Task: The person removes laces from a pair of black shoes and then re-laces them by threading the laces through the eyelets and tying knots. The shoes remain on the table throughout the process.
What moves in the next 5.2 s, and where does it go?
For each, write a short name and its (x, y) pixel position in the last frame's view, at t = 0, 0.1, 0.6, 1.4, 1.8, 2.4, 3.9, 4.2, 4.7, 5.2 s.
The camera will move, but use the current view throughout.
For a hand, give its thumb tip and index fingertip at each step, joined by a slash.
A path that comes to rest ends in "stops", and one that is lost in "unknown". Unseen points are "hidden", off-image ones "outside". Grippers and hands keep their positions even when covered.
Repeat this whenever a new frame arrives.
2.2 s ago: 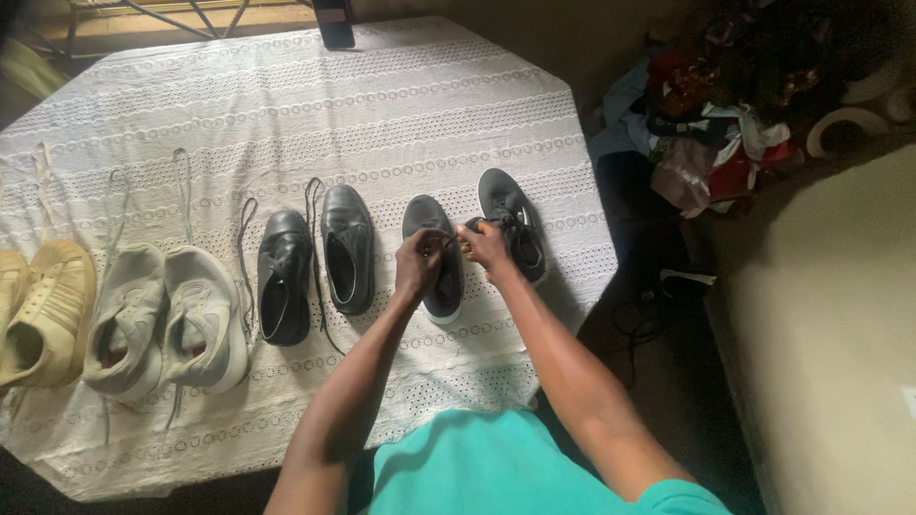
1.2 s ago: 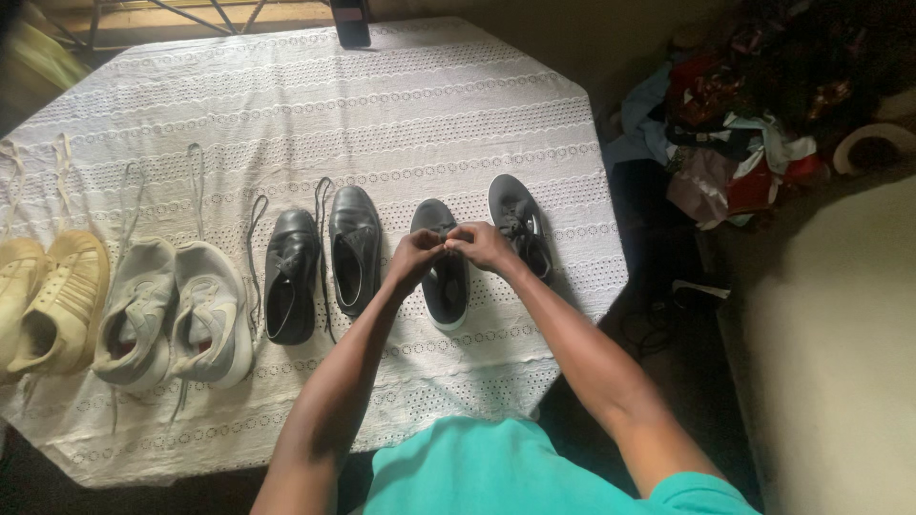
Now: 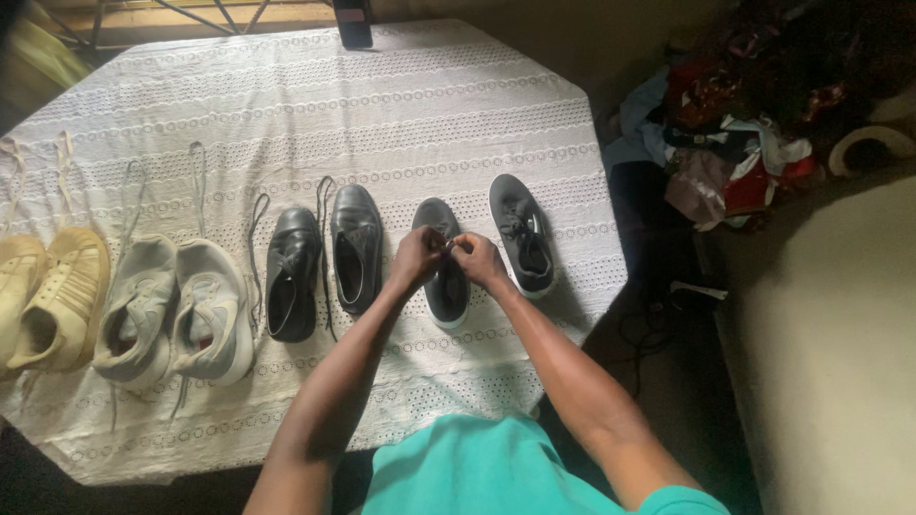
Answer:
dark gray sneaker with white sole: (442, 265) (441, 265) (442, 264) (444, 263) (442, 262) (443, 262) (460, 241) stops
left hand: (441, 250)/(439, 242) (442, 244)/(435, 244) (438, 253)/(439, 248) (433, 252)/(427, 247) (435, 245)/(427, 242) (427, 243)/(423, 244) (440, 268)/(429, 256) (357, 326)/(353, 317) (339, 339)/(323, 333) (298, 354)/(299, 345)
right hand: (453, 247)/(454, 246) (453, 246)/(456, 243) (451, 253)/(451, 248) (455, 247)/(457, 251) (459, 253)/(463, 254) (469, 254)/(472, 255) (482, 266)/(490, 250) (398, 312)/(396, 302) (347, 358)/(353, 350) (330, 341)/(351, 336)

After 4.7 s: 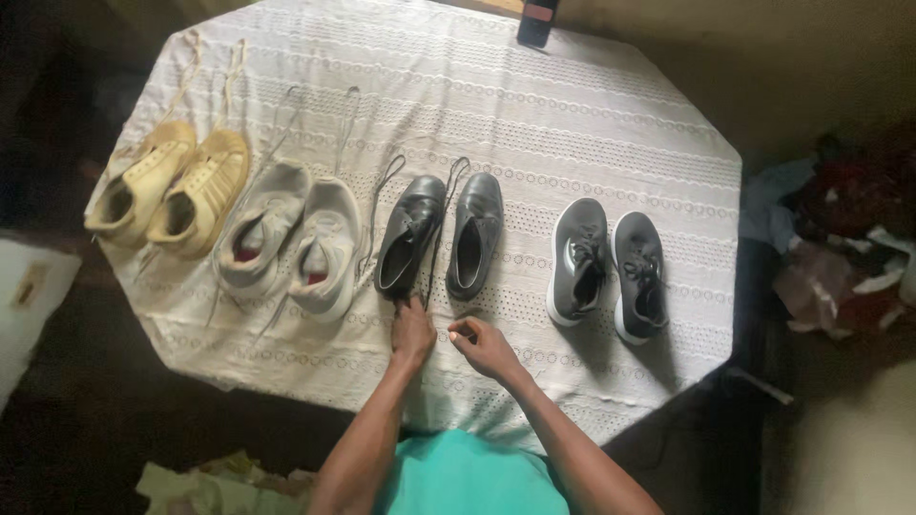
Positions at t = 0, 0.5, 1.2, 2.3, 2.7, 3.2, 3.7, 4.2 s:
black shoelace: (439, 236) (434, 245) (437, 243) (431, 334) (458, 390) (441, 351) (437, 337) (444, 343)
left hand: (429, 312)/(415, 302) (402, 316)/(404, 308) (395, 315)/(401, 307) (456, 384)/(465, 352) (460, 350)/(468, 331) (459, 271)/(465, 265) (458, 239)/(450, 213) (444, 222)/(441, 213)
right hand: (450, 335)/(452, 329) (419, 311)/(437, 313) (429, 293)/(436, 295) (483, 373)/(490, 380) (470, 336)/(472, 338) (464, 275)/(472, 266) (491, 223)/(490, 219) (470, 215)/(471, 213)

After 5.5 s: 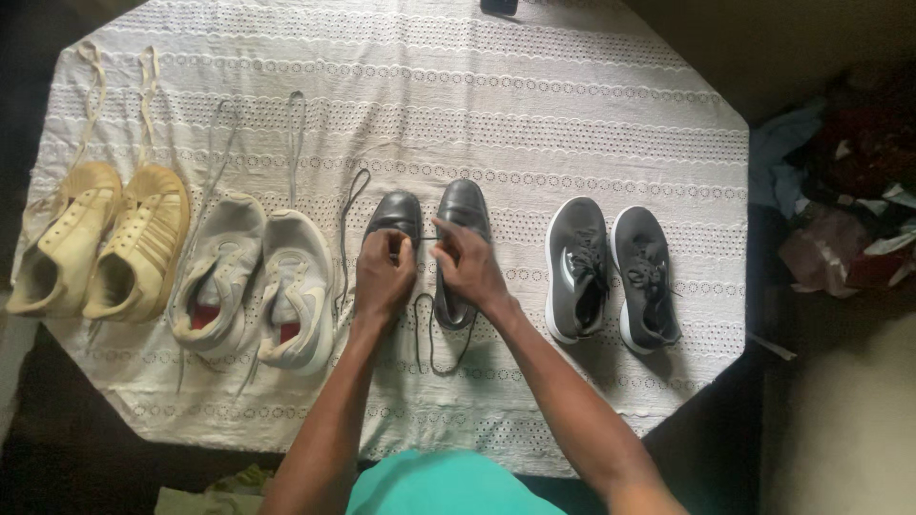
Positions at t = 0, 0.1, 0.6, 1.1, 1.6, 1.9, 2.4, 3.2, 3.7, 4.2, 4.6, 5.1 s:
black shoelace: (432, 343) (427, 324) (380, 337) (398, 337) (400, 341) (398, 342) (393, 350) (460, 374) (440, 270) (429, 251) (463, 257) (468, 260)
left hand: (408, 244)/(404, 244) (394, 271)/(391, 267) (308, 375)/(317, 372) (335, 419)/(339, 413) (348, 428)/(352, 423) (346, 432)/(350, 426) (328, 448)/(332, 441) (463, 370)/(483, 340) (422, 277)/(428, 257) (427, 230)/(430, 222) (470, 247)/(472, 240) (466, 250)/(468, 242)
right hand: (435, 253)/(434, 221) (414, 280)/(410, 252) (374, 370)/(359, 355) (421, 362)/(434, 360) (420, 352)/(432, 348) (420, 337)/(433, 344) (419, 358)/(430, 359) (470, 372)/(473, 358) (475, 262)/(466, 255) (456, 235)/(454, 224) (469, 264)/(472, 257) (483, 267)/(488, 250)

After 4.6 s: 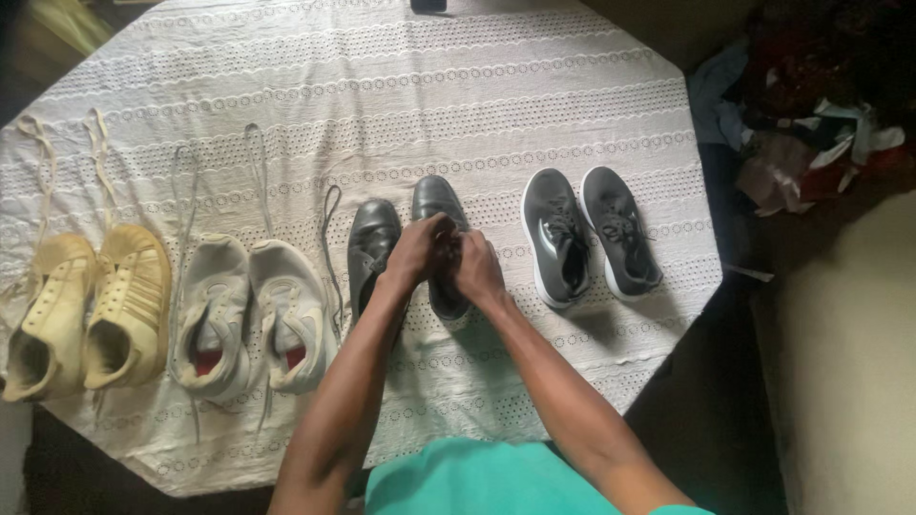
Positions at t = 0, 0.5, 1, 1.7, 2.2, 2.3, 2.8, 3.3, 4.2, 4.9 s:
black shoelace: (447, 243) (452, 246) (455, 245) (452, 237) (489, 238) (480, 239) (472, 285) (469, 239) (476, 237) (474, 294)
left hand: (452, 232)/(452, 225) (448, 236)/(448, 228) (455, 238)/(449, 232) (445, 243)/(445, 229) (407, 258)/(402, 239) (412, 264)/(408, 251) (422, 258)/(420, 256) (405, 265)/(401, 260) (428, 245)/(420, 237) (409, 335)/(421, 336)
right hand: (453, 250)/(455, 242) (468, 250)/(469, 233) (466, 252)/(469, 230) (463, 227)/(468, 229) (579, 252)/(571, 253) (540, 275)/(533, 279) (456, 234)/(464, 233) (511, 248)/(505, 254) (518, 245)/(516, 248) (502, 318)/(484, 319)

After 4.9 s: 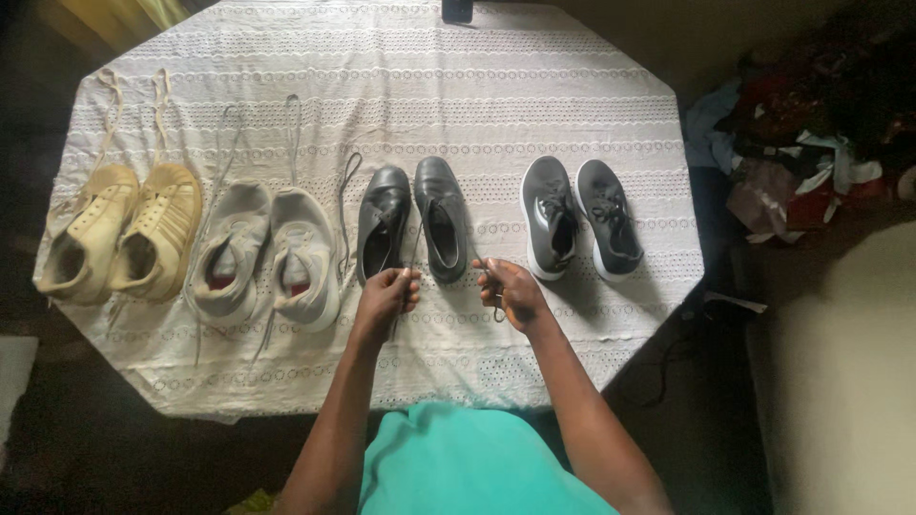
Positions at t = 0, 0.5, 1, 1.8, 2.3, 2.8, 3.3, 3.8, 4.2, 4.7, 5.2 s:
black leather dress shoe: (441, 220) (441, 220) (441, 220) (441, 220) (441, 220) (450, 209) (457, 191) (457, 191) (457, 191) (449, 204) (448, 219)
black shoelace: (469, 240) (455, 293) (433, 323) (424, 312) (465, 241) (471, 204) (422, 222) (422, 213) (415, 220) (474, 228) (461, 216)
left hand: (408, 269)/(419, 276) (411, 315)/(420, 316) (433, 348)/(439, 346) (424, 348)/(431, 352) (393, 315)/(375, 299) (446, 221)/(428, 199) (479, 201)/(476, 195) (476, 211)/(476, 213) (468, 215)/(472, 219) (437, 202)/(424, 193) (435, 203)/(433, 197)
right hand: (492, 262)/(477, 266) (472, 302)/(459, 299) (474, 316)/(459, 313) (475, 342)/(461, 333) (518, 287)/(509, 263) (488, 217)/(483, 203) (472, 211)/(481, 222) (475, 230)/(481, 233) (475, 208)/(469, 206) (473, 202)/(468, 197) (450, 194)/(450, 193)

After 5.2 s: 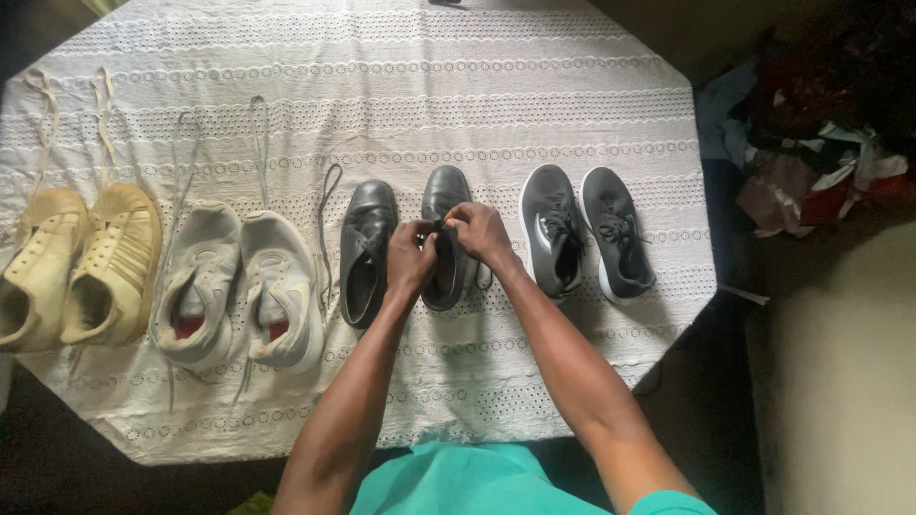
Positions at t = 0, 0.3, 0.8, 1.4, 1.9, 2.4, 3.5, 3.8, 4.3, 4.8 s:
black leather dress shoe: (445, 237) (452, 235) (451, 239) (451, 228) (448, 236) (448, 236) (448, 246) (448, 248) (446, 256) (446, 256)
black shoelace: (461, 243) (448, 231) (434, 226) (420, 235) (414, 292) (419, 345) (411, 279) (413, 280) (408, 322) (413, 314)
left hand: (431, 233)/(428, 224) (434, 232)/(432, 224) (426, 223)/(431, 223) (408, 234)/(406, 238) (410, 349)/(410, 346) (420, 289)/(429, 292) (405, 294)/(406, 297) (403, 297)/(405, 298) (407, 363)/(406, 357) (390, 412)/(392, 402)
right hand: (448, 220)/(448, 217) (443, 220)/(446, 214) (438, 224)/(443, 216) (439, 253)/(441, 220) (421, 317)/(414, 306) (411, 403)/(406, 394) (438, 231)/(435, 237) (435, 228)/(433, 234) (407, 273)/(388, 271) (376, 375)/(373, 367)

